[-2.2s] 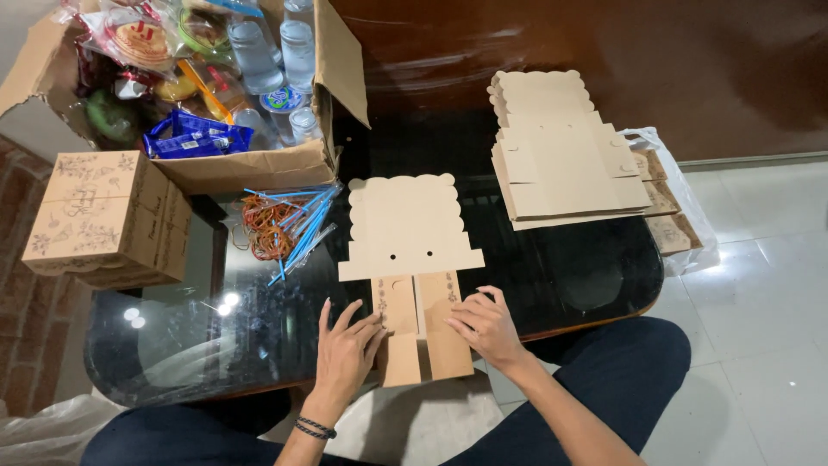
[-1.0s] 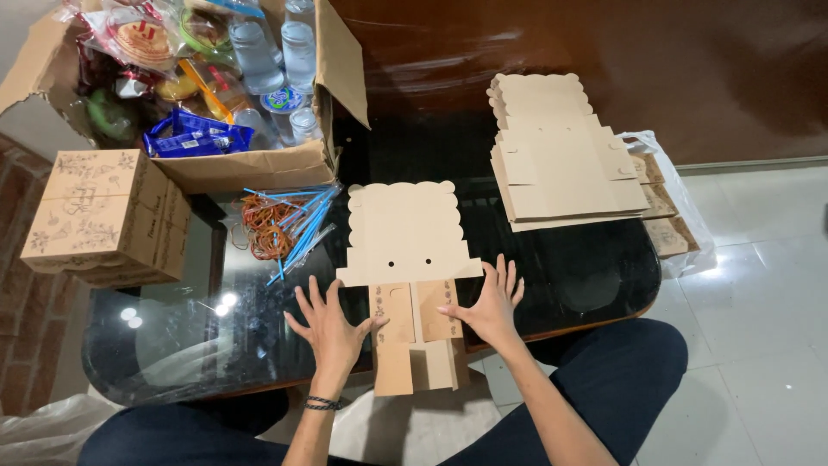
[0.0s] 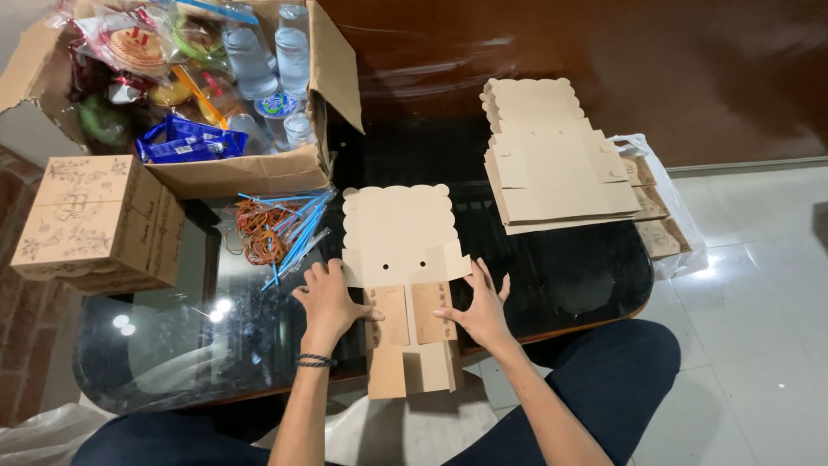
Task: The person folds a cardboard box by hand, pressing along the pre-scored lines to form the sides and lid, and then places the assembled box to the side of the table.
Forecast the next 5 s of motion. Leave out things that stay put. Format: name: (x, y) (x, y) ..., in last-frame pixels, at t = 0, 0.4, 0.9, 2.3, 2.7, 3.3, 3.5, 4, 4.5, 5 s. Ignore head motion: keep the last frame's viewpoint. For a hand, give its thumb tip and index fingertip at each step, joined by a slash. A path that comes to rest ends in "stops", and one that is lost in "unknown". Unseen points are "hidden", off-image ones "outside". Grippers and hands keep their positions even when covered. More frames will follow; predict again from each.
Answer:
brown scalloped cardboard box blank: (405, 285) (407, 283) (402, 282) (405, 304) (406, 299) (407, 300) (406, 300) (406, 302) (404, 287) (403, 276)
left hand: (372, 317)/(338, 268) (382, 319)/(330, 259) (384, 330)/(355, 256) (378, 294)/(368, 300) (375, 289)/(335, 265) (379, 288)/(357, 262) (379, 291)/(365, 267) (377, 292)/(363, 256) (364, 274)/(362, 229) (351, 236)/(360, 202)
right hand: (431, 311)/(467, 265) (429, 310)/(460, 265) (428, 314)/(446, 243) (432, 285)/(440, 288) (433, 275)/(465, 250) (432, 279)/(438, 254) (433, 279)/(434, 254) (428, 278)/(432, 250) (424, 268)/(428, 222) (423, 267)/(422, 200)

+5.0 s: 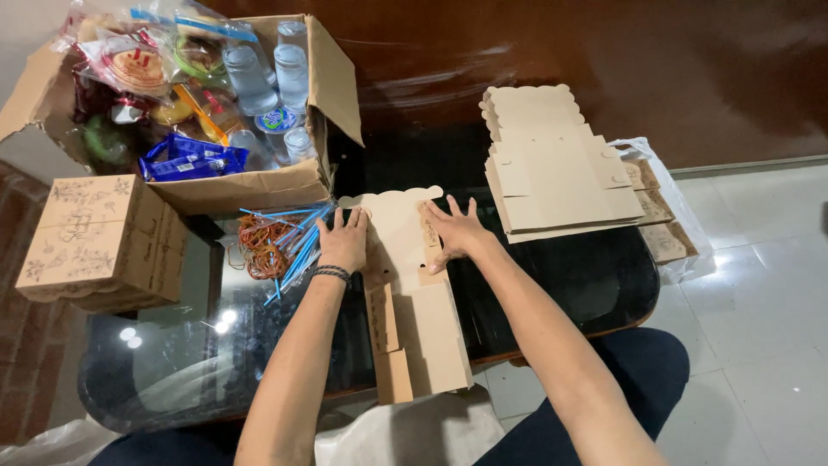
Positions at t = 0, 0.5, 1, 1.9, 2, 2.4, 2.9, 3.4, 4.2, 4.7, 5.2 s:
left hand: (354, 247)/(363, 213) (370, 275)/(366, 231) (332, 299)/(338, 275) (380, 397)/(394, 365) (382, 397)/(396, 364) (372, 392)/(395, 355) (364, 384)/(381, 351) (367, 355)/(377, 343) (374, 321)/(366, 317) (371, 321)/(369, 316) (366, 332)/(380, 322)
right hand: (427, 278)/(425, 210) (424, 272)/(424, 221) (474, 281)/(466, 260) (456, 384)/(443, 363) (449, 385)/(436, 363) (462, 376)/(437, 336) (454, 378)/(439, 336) (456, 337)/(445, 334) (445, 313)/(457, 315) (377, 360)/(388, 309) (434, 309)/(449, 278)

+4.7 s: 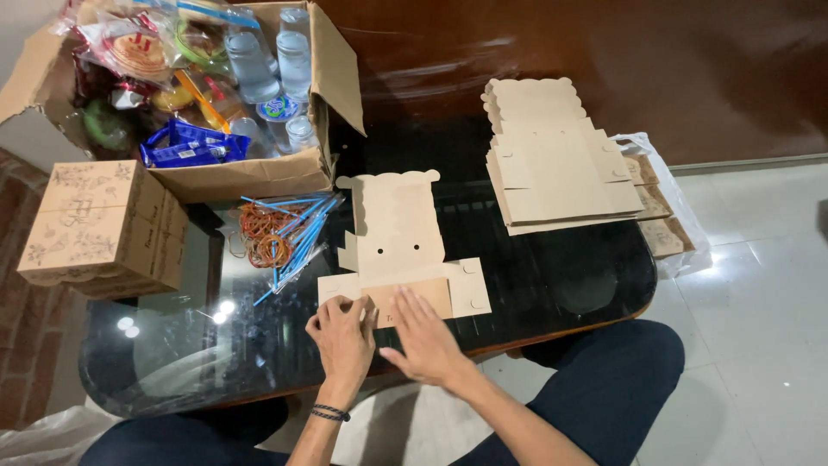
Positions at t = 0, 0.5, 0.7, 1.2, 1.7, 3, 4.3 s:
brown scalloped cardboard box blank: (401, 265) (401, 265) (401, 265) (400, 264) (399, 262) (406, 277) (412, 311)
left hand: (370, 311)/(369, 305) (366, 321)/(380, 312) (375, 317)/(381, 305) (385, 315)/(382, 308) (398, 322)/(383, 307) (400, 324)/(385, 304) (407, 335)/(383, 295)
right hand: (377, 349)/(388, 300) (434, 299)/(449, 270) (447, 250)/(459, 230) (436, 221)/(434, 220) (429, 222)/(443, 208) (470, 257)/(443, 246) (473, 287)/(455, 276)

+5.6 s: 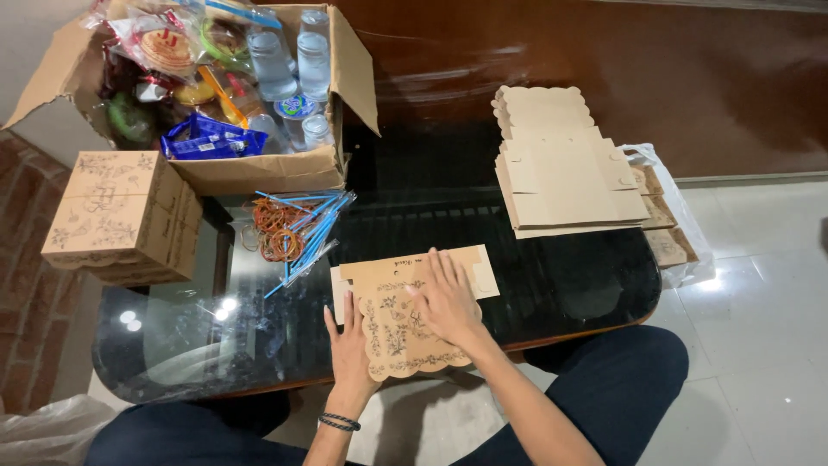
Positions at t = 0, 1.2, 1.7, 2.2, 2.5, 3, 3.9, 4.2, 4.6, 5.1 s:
brown scalloped cardboard box blank: (411, 307) (414, 306) (416, 307) (416, 314) (416, 296) (423, 278) stops
left hand: (408, 344)/(383, 294) (407, 339)/(378, 292) (409, 342)/(381, 294) (408, 341)/(389, 296) (406, 335)/(392, 308) (403, 338)/(400, 320) (404, 338)/(382, 301) stops
right hand: (409, 287)/(426, 253) (411, 280)/(425, 244) (438, 315)/(453, 252) (424, 365)/(400, 342) (471, 300)/(432, 297) (448, 225)/(424, 230) (410, 314)/(421, 275) (413, 308)/(417, 272) (368, 305)/(373, 268) (360, 275)/(369, 237)

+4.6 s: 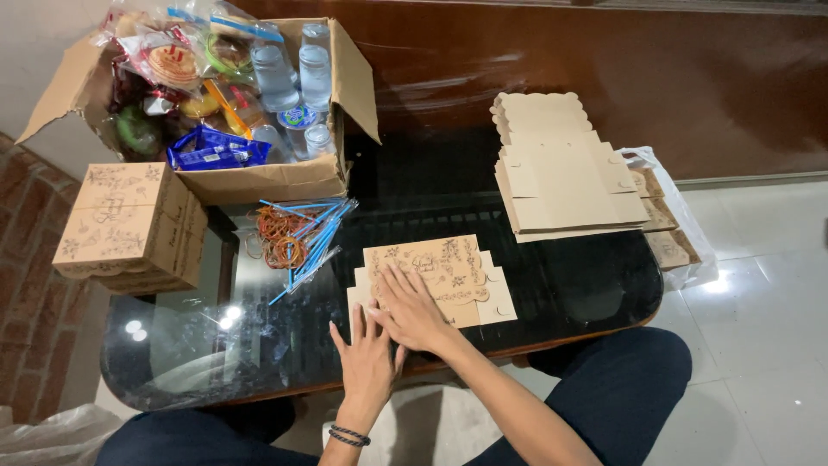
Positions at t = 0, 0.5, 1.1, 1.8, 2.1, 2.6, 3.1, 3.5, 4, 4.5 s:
left hand: (402, 343)/(388, 308) (409, 339)/(386, 306) (410, 337)/(387, 307) (413, 342)/(383, 318) (420, 331)/(409, 316) (376, 308)/(390, 306) (405, 270)/(401, 231) (430, 260)/(425, 236) (424, 264)/(418, 242) (405, 320)/(397, 302)
right hand: (371, 310)/(376, 273) (364, 281)/(372, 243) (435, 260)/(449, 227) (480, 301)/(494, 266) (473, 303)/(482, 269) (465, 307)/(473, 305) (458, 324)/(461, 321) (458, 328)/(462, 322) (452, 324)/(457, 326) (460, 317)/(457, 318)

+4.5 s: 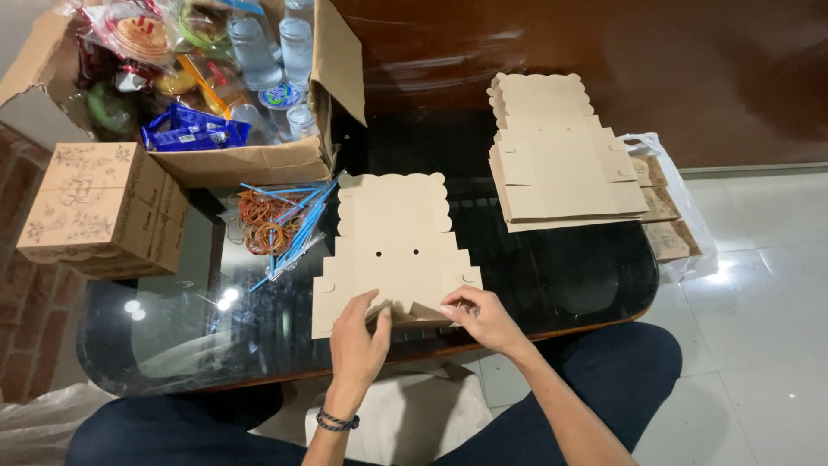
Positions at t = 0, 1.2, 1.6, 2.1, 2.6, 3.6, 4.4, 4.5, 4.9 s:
left hand: (385, 310)/(379, 292) (345, 320)/(339, 288) (358, 310)/(331, 291) (452, 310)/(452, 294) (443, 311)/(453, 297) (450, 311)/(451, 311) stops
right hand: (442, 308)/(440, 309) (454, 301)/(467, 317) (451, 301)/(464, 316) (456, 295)/(454, 307) (483, 281)/(497, 281) (468, 289)/(482, 307) (465, 301)/(463, 313) stops

